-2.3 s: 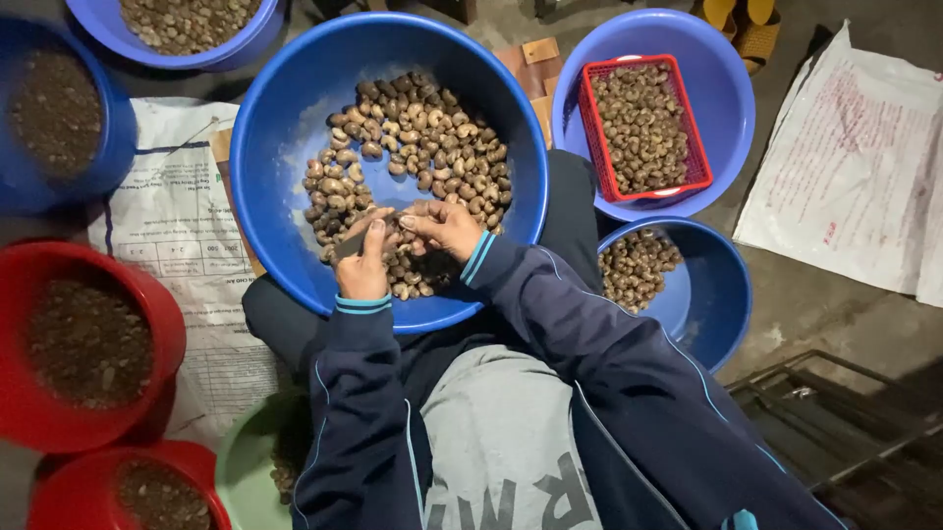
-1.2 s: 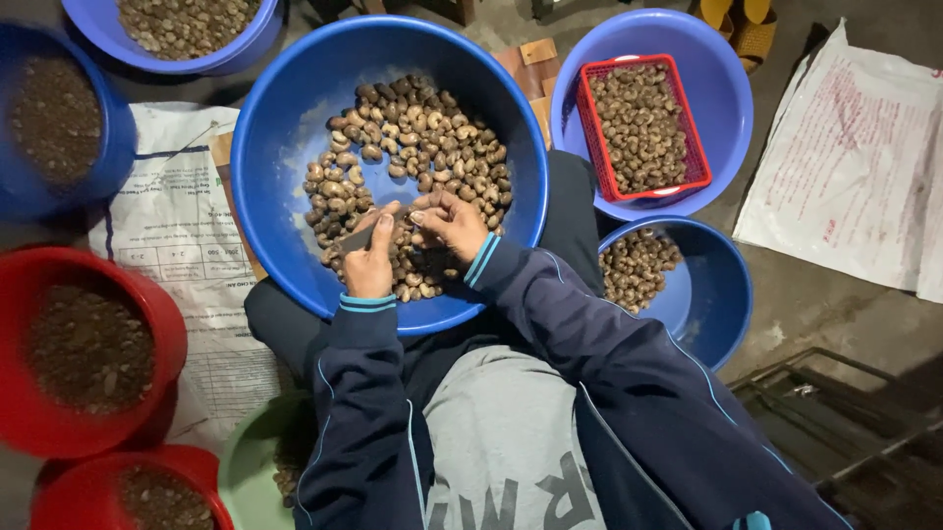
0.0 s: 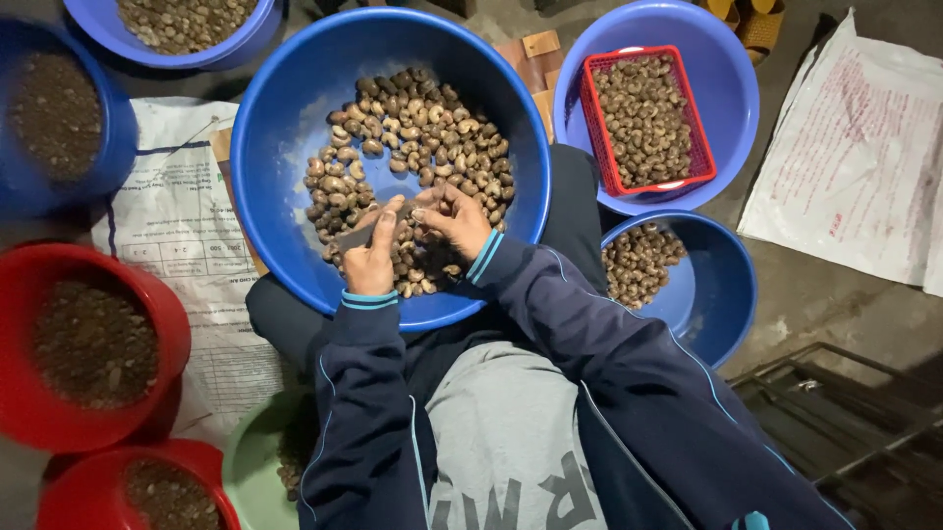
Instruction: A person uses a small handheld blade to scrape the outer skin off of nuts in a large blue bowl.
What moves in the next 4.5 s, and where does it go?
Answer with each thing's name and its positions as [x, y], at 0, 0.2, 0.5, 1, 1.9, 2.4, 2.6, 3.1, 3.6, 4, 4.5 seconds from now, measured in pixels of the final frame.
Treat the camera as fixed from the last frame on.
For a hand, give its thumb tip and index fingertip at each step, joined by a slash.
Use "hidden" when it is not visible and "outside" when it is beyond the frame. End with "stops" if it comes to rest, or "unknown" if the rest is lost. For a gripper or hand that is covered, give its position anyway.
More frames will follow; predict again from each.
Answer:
small dark blade: [361, 236] [356, 235] [360, 236] [355, 235] [319, 238] [322, 233] [318, 231] [324, 231] [353, 238] stops
left hand: [388, 214]/[397, 204] [382, 212]/[394, 202] [386, 214]/[395, 204] [380, 211]/[390, 202] [337, 221]/[344, 207] [336, 214]/[344, 201] [333, 210]/[343, 198] [339, 207]/[345, 195] [375, 217]/[383, 204] [371, 222]/[380, 208] [374, 221]/[383, 211]
right hand: [418, 210]/[423, 196] [420, 210]/[424, 197] [421, 210]/[425, 197] [420, 211]/[424, 198] [657, 237]/[662, 237] [519, 180]/[518, 164] [407, 218]/[386, 201] [403, 218]/[396, 209] [404, 215]/[398, 216] [401, 216]/[394, 197] [403, 220]/[398, 199]

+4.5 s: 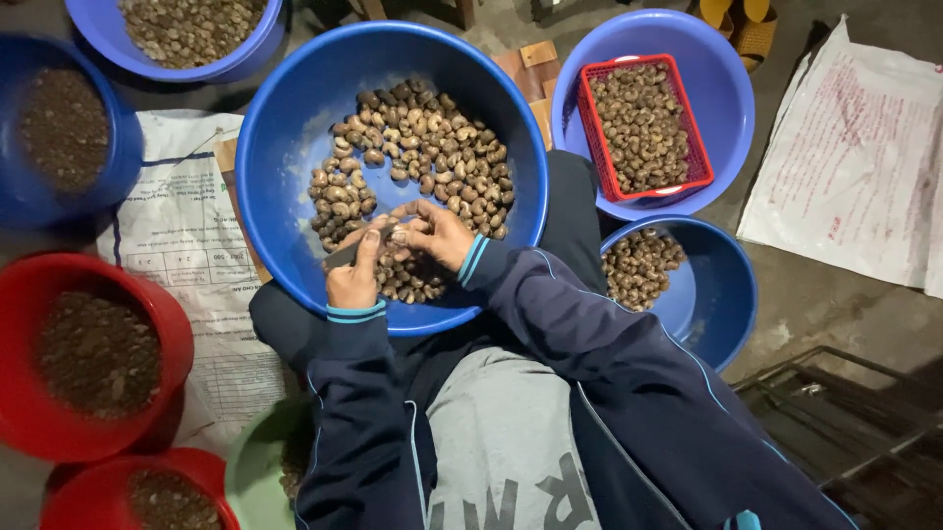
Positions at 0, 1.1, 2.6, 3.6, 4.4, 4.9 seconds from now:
small dark blade: [348, 255] [342, 252] [333, 250] [321, 249] [339, 254] [338, 254]
left hand: [372, 234]/[381, 224] [367, 230]/[378, 222] [351, 234]/[359, 221] [336, 225]/[344, 217] [361, 231]/[371, 221] [361, 232]/[371, 221]
right hand: [400, 232]/[396, 211] [396, 239]/[405, 223] [639, 236]/[651, 233] [402, 244]/[406, 225] [393, 230]/[390, 212] [394, 232]/[392, 217]

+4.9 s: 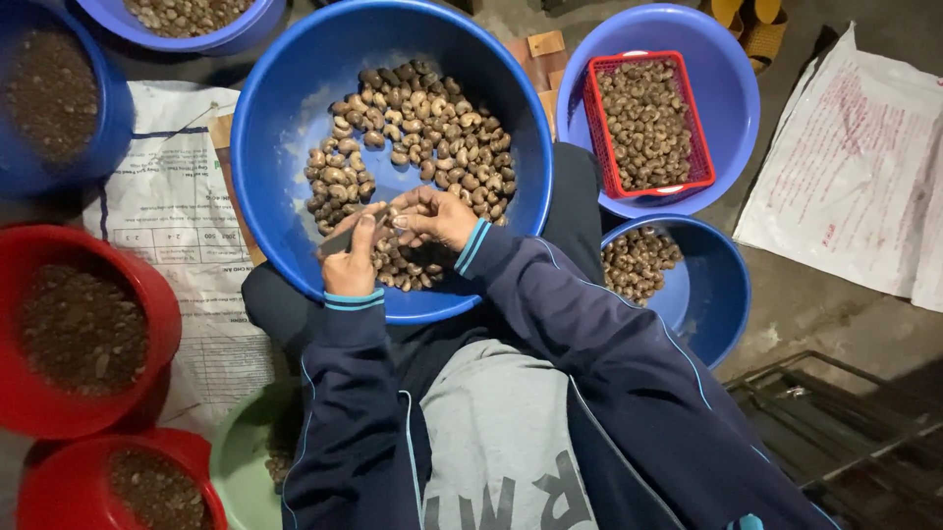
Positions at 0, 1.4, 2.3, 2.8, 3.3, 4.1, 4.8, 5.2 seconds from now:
right hand: [399, 221]/[397, 204] [524, 177]/[524, 158] [470, 173]/[463, 152] [423, 206]/[424, 198] [401, 213]/[397, 206] [400, 218]/[390, 204] [399, 219]/[396, 210] [397, 223]/[397, 209]

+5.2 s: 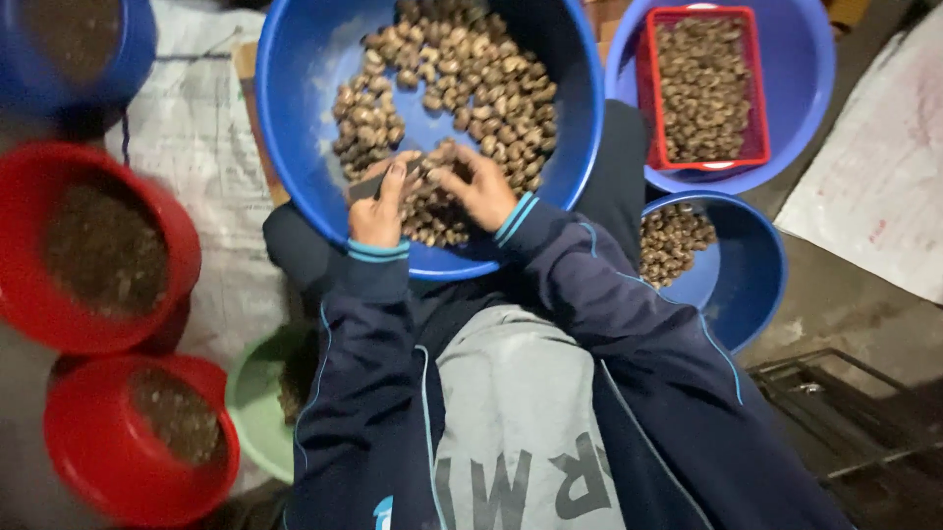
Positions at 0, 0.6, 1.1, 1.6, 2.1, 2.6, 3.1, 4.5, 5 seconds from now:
right hand: [432, 178]/[432, 163] [563, 145]/[565, 123] [662, 242]/[665, 239] [506, 154]/[504, 120] [464, 174]/[457, 162] [431, 179]/[439, 168] [433, 159]/[438, 152] [435, 170]/[439, 151] [435, 174]/[442, 157]

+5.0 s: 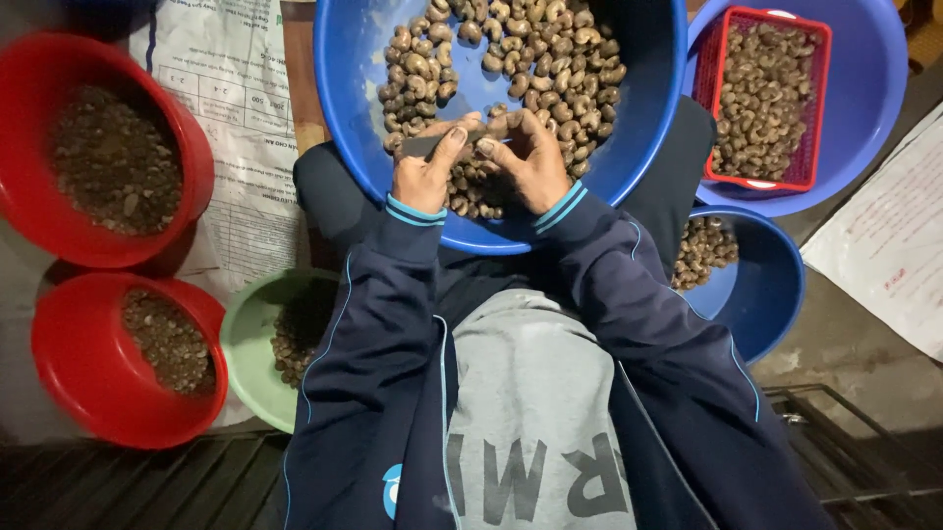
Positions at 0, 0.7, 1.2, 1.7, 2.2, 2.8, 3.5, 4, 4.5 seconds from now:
small dark blade: [427, 144] [421, 142] [430, 140] [429, 140] [419, 135] [416, 126] [424, 147] [353, 204] [312, 174]
large blue bowl of nuts: [501, 81] [501, 81] [501, 81] [501, 81] [503, 80] [505, 58] [460, 40] [500, 66] [503, 75]
left hand: [460, 131]/[472, 125] [456, 124]/[465, 122] [462, 126]/[472, 121] [459, 125]/[465, 120] [442, 116]/[456, 109] [437, 112]/[451, 96] [447, 128]/[456, 110] [369, 169]/[369, 142] [326, 134]/[338, 122]
right hand: [484, 144]/[494, 127] [521, 140]/[539, 104] [734, 224]/[737, 235] [747, 141]/[752, 137] [496, 273]/[497, 220] [511, 226]/[519, 203] [583, 177]/[586, 162] [533, 151]/[529, 150] [506, 170]/[501, 178]

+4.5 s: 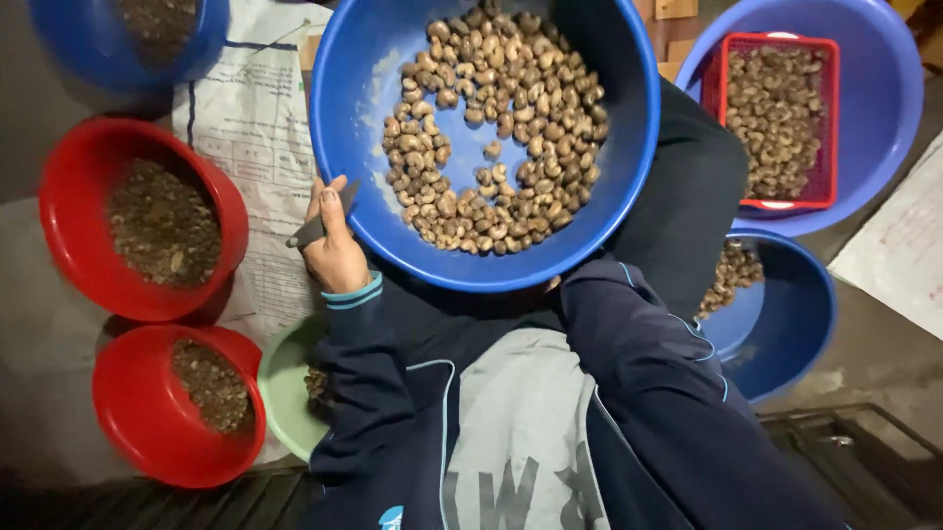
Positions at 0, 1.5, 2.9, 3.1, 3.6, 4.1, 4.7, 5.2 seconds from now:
small dark blade: [315, 225] [362, 176] [420, 181] stops
large blue bowl of nuts: [485, 122] [471, 160] stops
left hand: [325, 190]/[337, 178] [393, 152]/[402, 148] [450, 164]/[460, 155] [455, 167]/[462, 158] [449, 171]/[462, 160] [444, 171]/[458, 161] [453, 172]/[467, 162] [454, 173]/[465, 165]
right hand: [500, 206]/[498, 213] [469, 159]/[464, 153] [470, 171]/[471, 146] [471, 174]/[475, 144] [478, 173]/[477, 143] [474, 180]/[475, 149] stops

